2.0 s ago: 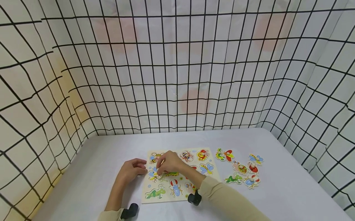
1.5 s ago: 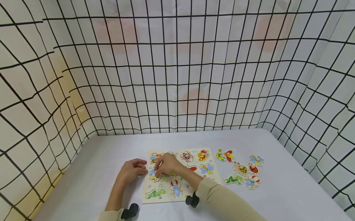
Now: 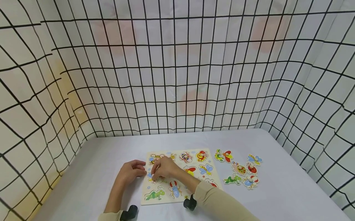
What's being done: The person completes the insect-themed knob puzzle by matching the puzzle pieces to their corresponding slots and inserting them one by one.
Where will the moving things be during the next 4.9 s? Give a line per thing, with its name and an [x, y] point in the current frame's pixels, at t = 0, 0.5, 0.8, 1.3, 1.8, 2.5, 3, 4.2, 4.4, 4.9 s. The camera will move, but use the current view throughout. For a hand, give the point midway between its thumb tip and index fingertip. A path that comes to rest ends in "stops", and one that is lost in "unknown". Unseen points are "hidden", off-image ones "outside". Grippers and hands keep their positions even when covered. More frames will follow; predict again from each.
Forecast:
right hand: [155, 177] [156, 176] [160, 174] [170, 167] [181, 160] [199, 155] [212, 150] [220, 150] stops

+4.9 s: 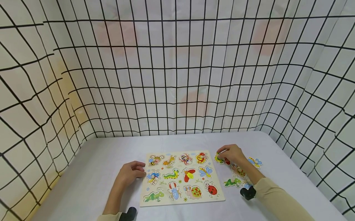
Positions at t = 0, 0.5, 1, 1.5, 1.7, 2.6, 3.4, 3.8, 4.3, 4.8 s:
green caterpillar puzzle piece: [219, 158] [218, 159] [218, 159] [219, 159] [219, 159] [208, 157] [195, 160] [186, 163] [175, 170] [171, 174]
right hand: [220, 154] [220, 155] [220, 156] [220, 155] [220, 155] [210, 156] [196, 159] [188, 163] [180, 170] [176, 173]

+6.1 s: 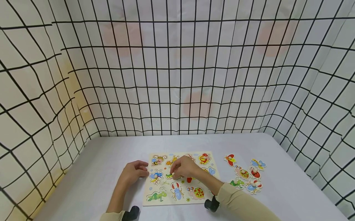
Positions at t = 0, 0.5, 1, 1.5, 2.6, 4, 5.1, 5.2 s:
right hand: [175, 175] [175, 175] [175, 176] [175, 176] [190, 164] [219, 155] [230, 154] [230, 155]

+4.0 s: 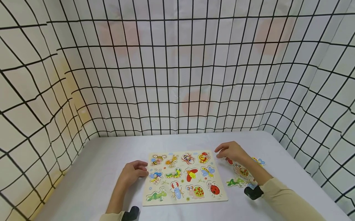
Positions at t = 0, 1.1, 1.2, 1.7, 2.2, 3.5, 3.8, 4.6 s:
right hand: [218, 154] [229, 153] [230, 153] [232, 155] [232, 154] [231, 156] stops

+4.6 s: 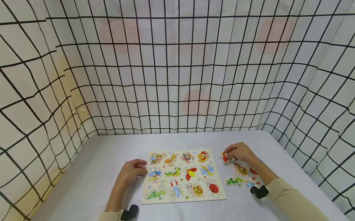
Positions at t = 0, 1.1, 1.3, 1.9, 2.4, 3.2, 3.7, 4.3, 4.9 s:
red-winged yellow insect puzzle piece: [226, 157] [208, 163] [203, 165] [195, 170] [191, 172] stops
right hand: [227, 154] [210, 161] [205, 163] [198, 167] [193, 170] [191, 171] [190, 171] [191, 171] [199, 166]

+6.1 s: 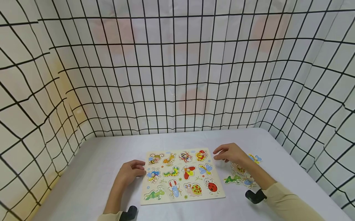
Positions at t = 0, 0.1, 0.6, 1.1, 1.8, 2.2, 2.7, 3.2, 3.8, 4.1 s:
right hand: [216, 155] [218, 155] [231, 151] [244, 150] [256, 154] [257, 158] [256, 159] [257, 159] [256, 157] [254, 156]

